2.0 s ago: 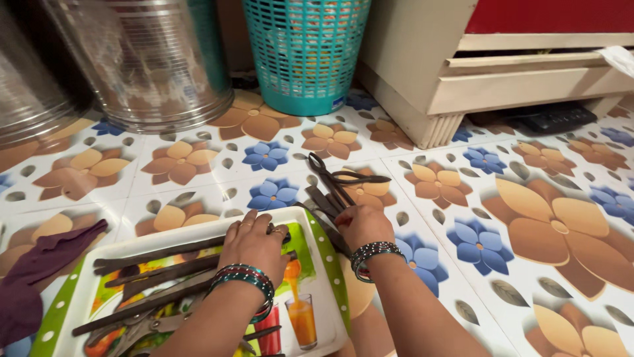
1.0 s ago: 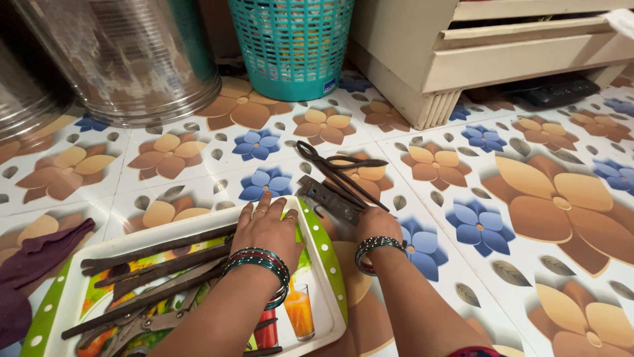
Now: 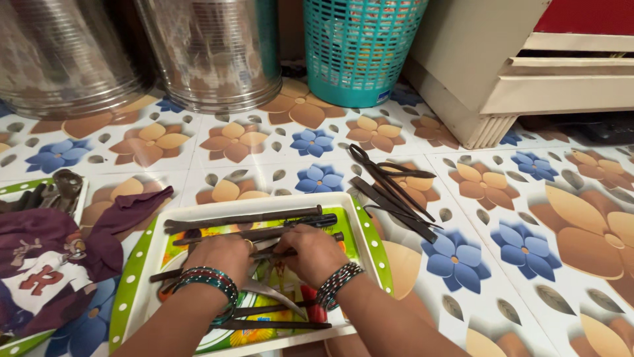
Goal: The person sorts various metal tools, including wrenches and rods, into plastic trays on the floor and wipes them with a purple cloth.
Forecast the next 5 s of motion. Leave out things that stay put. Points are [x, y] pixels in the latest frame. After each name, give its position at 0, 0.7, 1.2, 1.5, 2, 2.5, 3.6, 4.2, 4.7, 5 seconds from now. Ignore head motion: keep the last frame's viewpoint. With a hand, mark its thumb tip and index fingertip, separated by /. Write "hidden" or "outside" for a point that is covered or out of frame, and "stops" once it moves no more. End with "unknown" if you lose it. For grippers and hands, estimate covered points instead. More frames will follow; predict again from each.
dark hooked metal tool: [388, 210] [388, 210] [388, 210] [388, 210] [388, 210] [392, 212] [302, 221] [263, 264] hidden hidden
left hand: [249, 261]/[248, 258] [242, 262]/[249, 257] [294, 232]/[298, 214] [304, 237]/[302, 212] [364, 221]/[357, 199] [385, 224]/[377, 205] [273, 222]/[277, 220] [232, 279]/[234, 278] [301, 245]/[297, 233] [350, 234]/[350, 205]
right hand: [286, 261]/[280, 251] [291, 261]/[284, 256] [306, 240]/[305, 231] [315, 225]/[312, 220] [437, 217]/[431, 212] [413, 224]/[410, 219] [335, 224]/[330, 220] [296, 267]/[286, 270] [323, 237]/[320, 236] [373, 216]/[376, 214]

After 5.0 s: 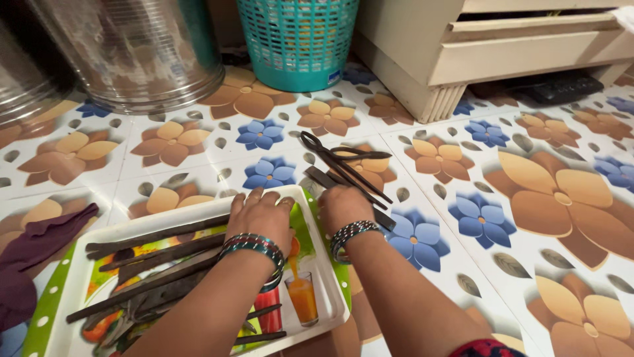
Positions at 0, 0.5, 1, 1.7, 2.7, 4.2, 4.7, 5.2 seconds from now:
long iron tongs: [339, 166] [339, 166] [339, 166] [339, 166] [339, 166] [337, 172] [324, 181] [335, 123]
long flat metal file: [342, 193] [339, 191] [341, 182] [204, 278] [231, 301] stops
left hand: [291, 234]/[289, 202] [306, 227]/[305, 193] [300, 218]/[299, 183] [178, 274]/[185, 261] [246, 241]/[248, 221] [304, 232]/[302, 200] [305, 204]/[278, 189] [336, 151]/[301, 162]
right hand: [319, 209]/[323, 206] [370, 205]/[371, 206] [368, 196]/[366, 190] [244, 267]/[232, 253] [274, 227]/[276, 223] [359, 179]/[372, 187] [371, 172]/[374, 192] [408, 146]/[404, 160]

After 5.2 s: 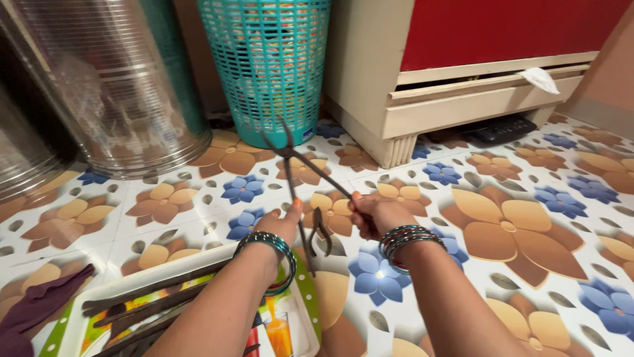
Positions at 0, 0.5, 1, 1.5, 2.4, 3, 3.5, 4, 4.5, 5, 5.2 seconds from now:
long iron tongs: [302, 178] [234, 201] [207, 219] [198, 333] [219, 352] [214, 356] stops
small dark pliers: [319, 228] [319, 228] [319, 228] [319, 228] [319, 228] [319, 228] [322, 221] [323, 222] [285, 211] [193, 279] [174, 297]
left hand: [301, 203]/[276, 212] [266, 197]/[266, 203] [235, 221]/[241, 239] [185, 356]/[185, 320] outside/[209, 324] [260, 296]/[261, 242] [295, 260]/[292, 222] [289, 266]/[280, 230] [255, 269]/[248, 229] [159, 315]/[155, 286] [137, 330]/[135, 316]
right hand: [355, 195]/[353, 206] [295, 228]/[299, 233] [269, 251]/[262, 228] [248, 322]/[229, 311] [237, 353]/[239, 336] [278, 265]/[282, 249] [314, 223]/[326, 216] [315, 239]/[331, 233] [287, 234]/[298, 216] [218, 311]/[207, 271] [204, 334]/[188, 296]

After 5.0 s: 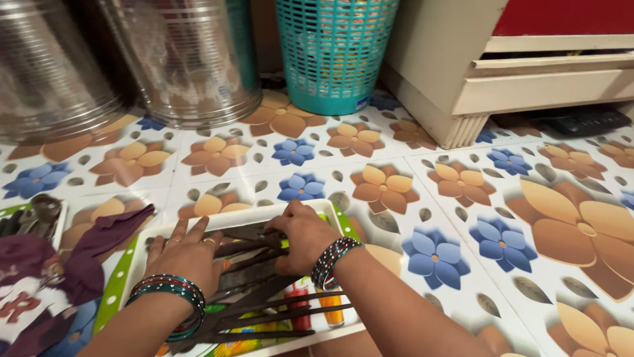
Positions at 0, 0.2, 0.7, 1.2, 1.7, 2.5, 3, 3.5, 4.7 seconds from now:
green-handled plastic tray of rods: [238, 278] [238, 278] [238, 278] [238, 278] [238, 278] [250, 282] [369, 247] [411, 222] [409, 212]
small dark pliers: [253, 235] [234, 249] [223, 265] [262, 255] hidden hidden hidden hidden hidden
left hand: [222, 264]/[217, 236] [200, 275]/[198, 262] [189, 284]/[198, 257] [231, 273]/[223, 232] [210, 286]/[184, 247] [190, 261]/[156, 260] [313, 199]/[293, 197] [411, 266]/[411, 230] [388, 241]/[403, 226]
right hand: [281, 270]/[271, 228] [266, 291]/[250, 251] [265, 279]/[236, 256] [298, 257]/[285, 243] [319, 267]/[315, 244] [358, 259]/[370, 250] [487, 237]/[492, 235] [528, 252]/[531, 252] [421, 257]/[439, 204]

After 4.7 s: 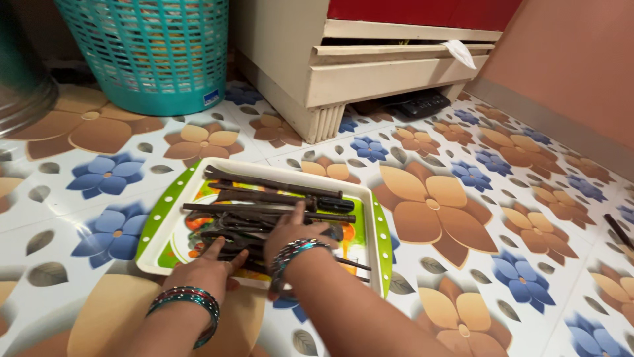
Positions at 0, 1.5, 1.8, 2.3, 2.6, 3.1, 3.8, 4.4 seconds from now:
green-handled plastic tray of rods: [266, 228] [270, 209] [264, 211] [273, 217] stops
left hand: [229, 282]/[250, 255] outside/[96, 275] outside outside outside outside outside unknown
right hand: [267, 297]/[288, 218] [250, 274]/[246, 218] [154, 303]/[163, 235] outside/[57, 284] [19, 353]/[40, 286] outside/[12, 287] outside unknown

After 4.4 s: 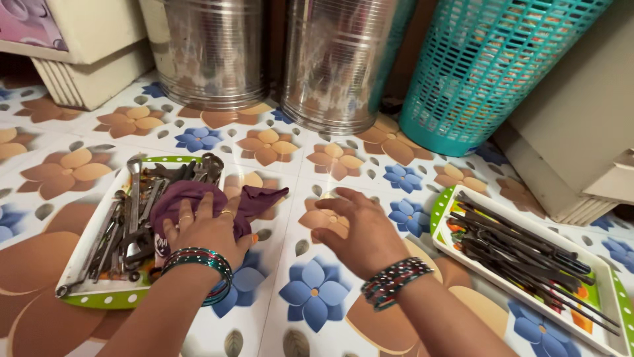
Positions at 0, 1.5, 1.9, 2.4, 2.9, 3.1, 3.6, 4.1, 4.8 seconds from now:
green-handled plastic tray of wrenches: [139, 230] [139, 230] [139, 230] [139, 230] [139, 230] [139, 230] [139, 230] [153, 221] [195, 230]
purple printed cloth: [203, 213] [304, 202] [291, 209] [285, 226] [277, 230] [281, 229] [308, 239] [331, 234] [325, 244]
left hand: [252, 242]/[235, 201] [306, 226]/[316, 211] [238, 183]/[291, 191] [241, 187]/[267, 188] [233, 199]/[259, 202] [237, 194]/[266, 195] [255, 216]/[238, 220] [218, 253]/[209, 247] [283, 257]/[292, 251]
right hand: [316, 236]/[318, 206] [329, 193]/[326, 189] [338, 189]/[339, 203] [299, 203]/[293, 200] [278, 210]/[282, 207] [285, 197]/[321, 187] [327, 206]/[330, 212] [350, 208]/[325, 220] [330, 227]/[336, 223]

